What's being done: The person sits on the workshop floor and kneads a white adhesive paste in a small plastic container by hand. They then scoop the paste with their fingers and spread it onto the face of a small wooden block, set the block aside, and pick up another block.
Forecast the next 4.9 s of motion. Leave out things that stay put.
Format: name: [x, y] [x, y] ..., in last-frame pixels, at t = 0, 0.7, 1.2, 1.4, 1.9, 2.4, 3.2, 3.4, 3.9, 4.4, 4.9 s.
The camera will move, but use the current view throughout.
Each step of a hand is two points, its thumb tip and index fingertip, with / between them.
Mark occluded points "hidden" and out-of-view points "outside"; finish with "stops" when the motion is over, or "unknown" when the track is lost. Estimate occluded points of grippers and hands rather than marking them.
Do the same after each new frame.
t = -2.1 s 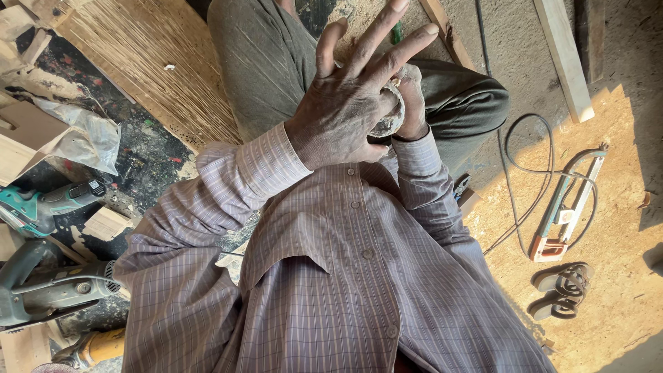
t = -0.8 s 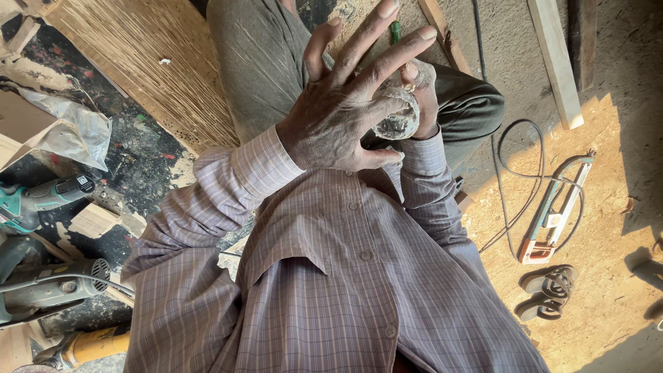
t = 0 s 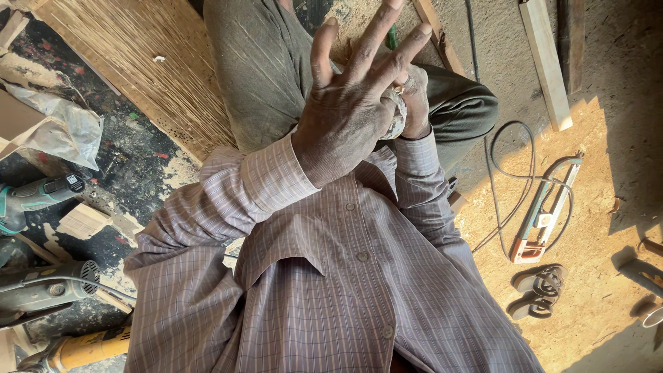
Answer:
small clear plastic cup of paste: [395, 114] [399, 98] [387, 94] [383, 96] [398, 94] [399, 91] [380, 88] [379, 89] [379, 86] [377, 87] [371, 87]
left hand: [384, 86]/[413, 51] [378, 93]/[377, 80] [378, 95]/[373, 74] [371, 106]/[366, 109] [371, 108]/[392, 97] [383, 103]/[392, 71] [367, 85]/[368, 74] [380, 90]/[378, 77] [380, 93]/[384, 79] [378, 92]/[382, 74] [381, 87]/[382, 67]
right hand: [391, 74]/[374, 70] [418, 69]/[392, 62] [410, 76]/[391, 62] [407, 83]/[394, 65] [427, 83]/[414, 61] [424, 81]/[408, 60] [406, 75]/[393, 58] [403, 72]/[393, 57] [402, 72]/[390, 57] [417, 68]/[389, 55] [408, 63]/[379, 54]

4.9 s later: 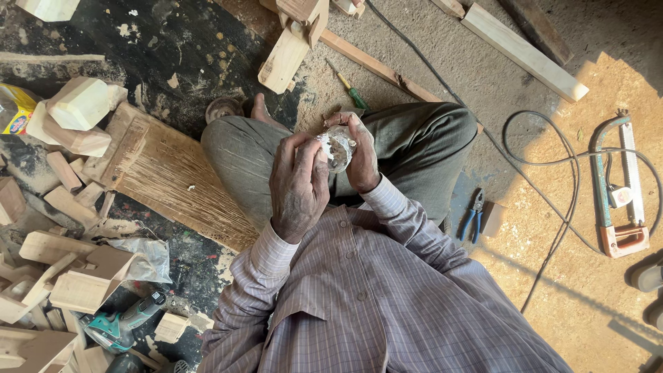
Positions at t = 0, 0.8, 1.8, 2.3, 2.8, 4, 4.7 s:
small clear plastic cup of paste: [337, 149] [335, 138] [336, 133] stops
left hand: [323, 153]/[319, 139] [264, 147]/[265, 135] [208, 161]/[195, 146] [122, 216]/[131, 214] [160, 197]/[148, 190] [169, 189]/[149, 181] [178, 181]/[147, 186]
right hand: [357, 121]/[334, 123] [354, 106]/[330, 116] stops

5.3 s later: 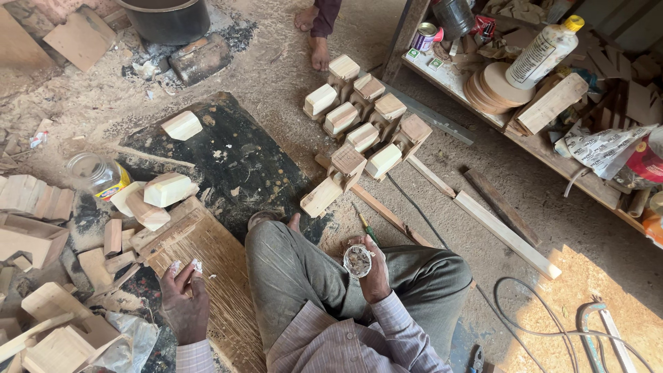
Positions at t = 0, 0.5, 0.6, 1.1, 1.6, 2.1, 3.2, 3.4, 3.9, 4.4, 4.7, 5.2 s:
small clear plastic cup of paste: [357, 260] [358, 253] [355, 247] [338, 245] [349, 245] [346, 244] [351, 245] [351, 236] [359, 223] [363, 236] [352, 232] [338, 234]
left hand: [197, 274]/[175, 266] [166, 293]/[131, 291] [150, 308]/[119, 305] [81, 345]/[79, 350] [9, 302]/outside [32, 323]/[4, 314] [94, 142]/[61, 132] [108, 163]/[106, 152] [170, 202]/[226, 174] [364, 254]/[341, 194] [353, 240]/[335, 191] [333, 232]/[328, 199]
right hand: [371, 238]/[355, 243] [368, 229]/[354, 233] [362, 224]/[347, 231] [344, 220]/[332, 228] [357, 223]/[345, 226] [357, 222]/[344, 229] [362, 221]/[348, 226] [364, 213]/[343, 222] [376, 197]/[335, 200] [393, 201]/[345, 188] [402, 208]/[369, 195] [380, 269]/[392, 236]

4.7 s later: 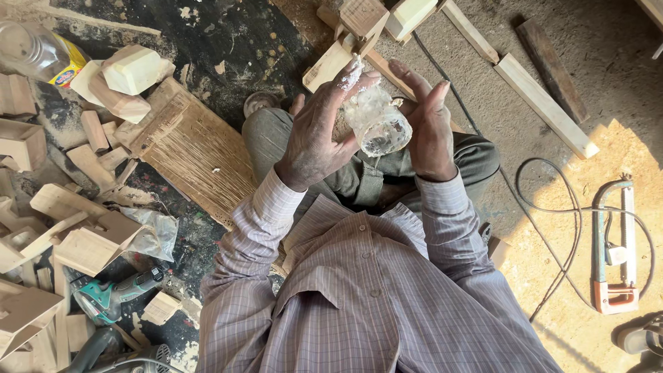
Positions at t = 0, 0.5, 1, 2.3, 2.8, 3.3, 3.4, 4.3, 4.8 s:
small clear plastic cup of paste: [377, 122] [361, 123] [347, 128] [368, 143] [374, 140] [361, 138] stops
left hand: [376, 131]/[354, 65] [351, 120]/[345, 77] [342, 134]/[320, 91] [327, 111]/[349, 94] [336, 115]/[353, 90] [318, 111]/[343, 87] [320, 111]/[346, 88] [322, 112]/[337, 80] [330, 112]/[340, 80]
right hand: [447, 85]/[398, 65] [409, 166]/[427, 123] [389, 177]/[408, 136] [373, 190]/[402, 152] [350, 201]/[375, 157] [343, 194]/[363, 133] [342, 194]/[362, 135] [334, 199]/[357, 142] [345, 182]/[365, 139]

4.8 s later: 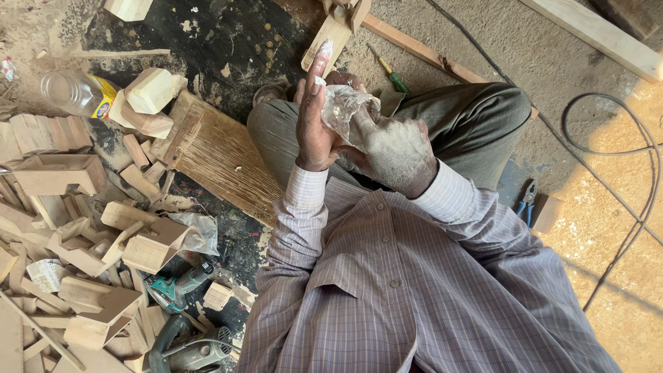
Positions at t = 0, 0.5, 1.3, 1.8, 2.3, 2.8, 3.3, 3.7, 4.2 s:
small clear plastic cup of paste: [349, 114] [346, 121] [335, 90] [242, 113] [243, 174] [235, 173] stops
left hand: [315, 89]/[322, 53] [320, 102]/[316, 51] [305, 99]/[317, 62] [265, 130]/[222, 104] [261, 166]/[222, 162] [259, 184]/[218, 183] [242, 236]/[220, 252] [167, 225]/[128, 269] [191, 148]/[139, 162]
right hand: [346, 159]/[360, 111] [336, 165]/[349, 124] [383, 145]/[364, 99] [391, 131]/[376, 85] [365, 143]/[344, 102] [367, 142]/[341, 102] [351, 125]/[319, 97] [347, 134]/[316, 99] [354, 142]/[328, 99]

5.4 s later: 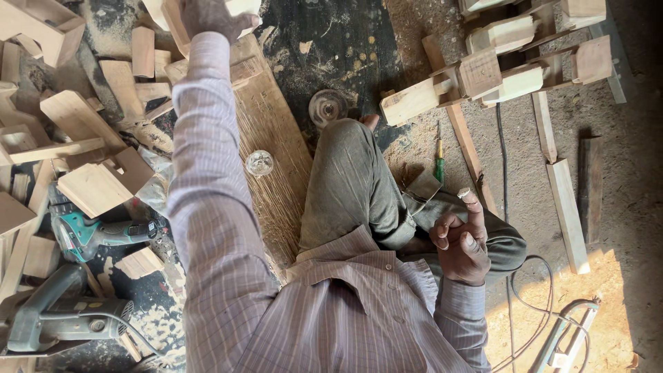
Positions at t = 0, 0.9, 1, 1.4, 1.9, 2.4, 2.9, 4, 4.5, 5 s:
pale bevelled wooden block: hidden [397, 186] [398, 187] [405, 194] [411, 201] [409, 203] [415, 209] [402, 201] [404, 207] [395, 195]
right hand: [466, 239]/[464, 193] [383, 283]/[411, 236] [381, 290]/[402, 244] [392, 301]/[407, 246] [405, 288]/[430, 227] [404, 282]/[434, 228] [426, 310]/[438, 238] [384, 291]/[428, 222] [418, 298]/[432, 230] [388, 271]/[441, 226]

